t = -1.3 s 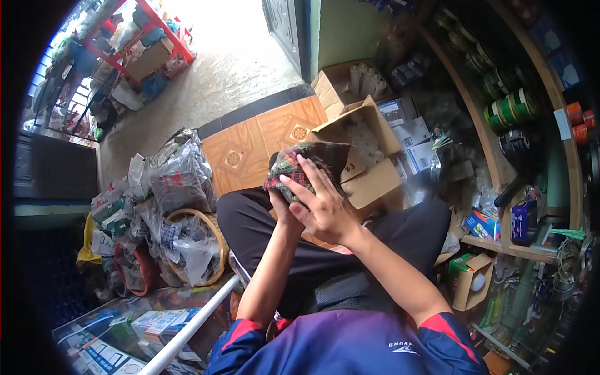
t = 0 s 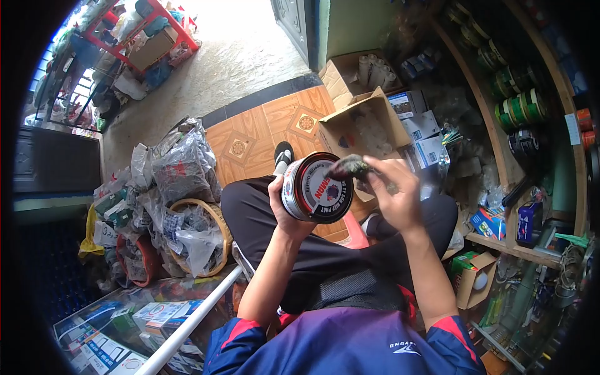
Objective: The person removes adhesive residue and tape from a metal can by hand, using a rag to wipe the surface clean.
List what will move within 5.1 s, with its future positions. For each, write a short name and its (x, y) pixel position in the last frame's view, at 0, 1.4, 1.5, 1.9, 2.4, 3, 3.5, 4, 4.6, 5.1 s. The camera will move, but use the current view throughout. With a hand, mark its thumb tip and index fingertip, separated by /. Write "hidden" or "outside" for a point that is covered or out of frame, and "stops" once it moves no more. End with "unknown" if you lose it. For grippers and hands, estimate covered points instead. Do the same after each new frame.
round metal GEMAN paint can: (317, 188) (324, 195) (323, 194) (311, 192) (309, 191) (324, 196) (345, 194) (347, 196) (365, 186) (359, 193)
floral patterned rag: (350, 169) (352, 166) (347, 172) (329, 181) (338, 176) (393, 194) (370, 189) (411, 191) (416, 192) (417, 188)
left hand: (277, 174)/(308, 158) (287, 179)/(320, 161) (285, 178)/(320, 161) (280, 178)/(317, 164) (278, 179)/(314, 167) (288, 179)/(327, 170) (308, 175)/(345, 163) (320, 173)/(356, 166) (326, 166)/(368, 160) (322, 167)/(364, 162)
right hand: (369, 175)/(368, 160) (364, 186)/(354, 163) (363, 190)/(353, 163) (342, 210)/(333, 176) (358, 213)/(343, 200) (415, 181)/(399, 182) (376, 199)/(372, 186) (430, 179)/(432, 165) (437, 182)/(434, 172) (439, 184)/(434, 173)

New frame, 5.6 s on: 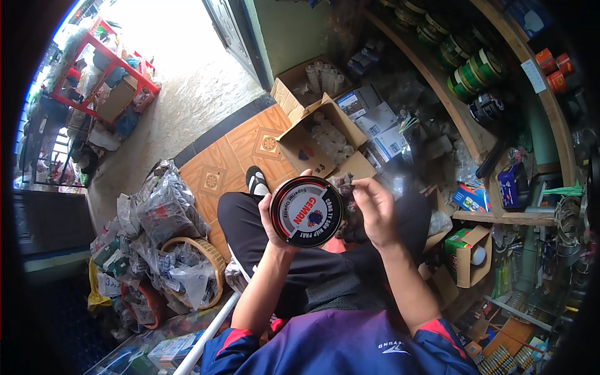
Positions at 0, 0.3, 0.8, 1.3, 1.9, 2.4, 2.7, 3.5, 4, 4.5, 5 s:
floral patterned rag: (346, 199) (342, 191) (340, 188) (338, 183) (345, 192) (345, 190) (337, 188) (320, 179) (319, 177) (336, 188) (337, 190)
right hand: (354, 187)/(347, 186) (343, 190)/(340, 184) (340, 187)/(339, 181) (340, 184)/(342, 176) (340, 192)/(341, 187) (339, 189)/(341, 184) (337, 187)/(337, 184) (332, 191)/(327, 186) (319, 186)/(319, 182) (321, 189)/(324, 184) (326, 191)/(324, 182)

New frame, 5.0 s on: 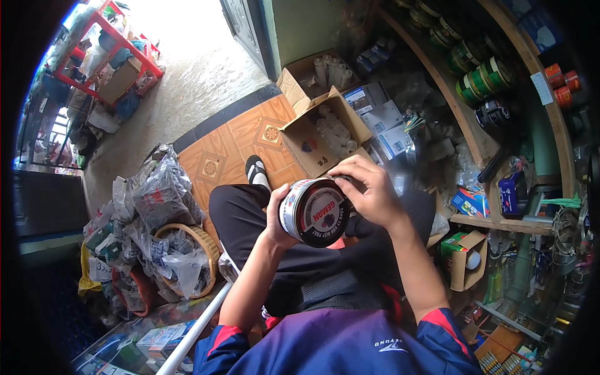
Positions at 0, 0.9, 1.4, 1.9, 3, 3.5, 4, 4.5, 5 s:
round metal GEMAN paint can: (314, 213) (314, 213) (313, 215) (311, 214) (314, 214) (312, 215) (308, 216) (302, 215) (298, 220)
floral patterned rag: (348, 181) (341, 184) (324, 179) (321, 170) (321, 182) (316, 177) (313, 178) (327, 189) (324, 191)
left hand: (282, 182)/(318, 182) (284, 183)/(320, 183) (284, 183)/(317, 187) (285, 184)/(315, 188) (289, 186)/(318, 188) (286, 188)/(317, 191) (282, 189)/(311, 191) (273, 190)/(303, 188) (266, 190)/(308, 187)
right hand: (337, 181)/(335, 172) (337, 183)/(334, 178) (331, 185)/(328, 178) (330, 184)/(325, 179) (333, 187)/(327, 180) (328, 187)/(321, 183) (326, 187)/(319, 183) (327, 188)/(322, 184) (323, 194)/(323, 188)

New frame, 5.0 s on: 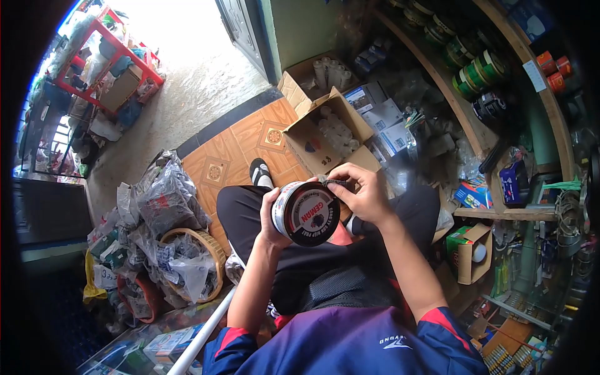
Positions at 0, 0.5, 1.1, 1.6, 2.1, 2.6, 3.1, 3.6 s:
round metal GEMAN paint can: (307, 213) (308, 213) (373, 214) (423, 212) (458, 205) (464, 209) (459, 217) (467, 246)
floral patterned rag: (332, 182) (338, 184) (407, 180) (468, 203) (442, 239) (449, 242) (447, 245) (451, 254)
left hand: (275, 184)/(315, 180) (279, 185)/(317, 183) (362, 175)/(386, 191) (421, 177)/(430, 194) (470, 174)/(464, 199) (461, 198)/(455, 206) (455, 207)/(447, 205) (381, 282)/(399, 260)
right hand: (331, 185)/(330, 180) (335, 187)/(331, 181) (403, 191)/(406, 184) (465, 199)/(462, 196) (470, 216)/(460, 207) (476, 222)/(469, 217) (467, 231)/(462, 225) (472, 263)/(469, 257)

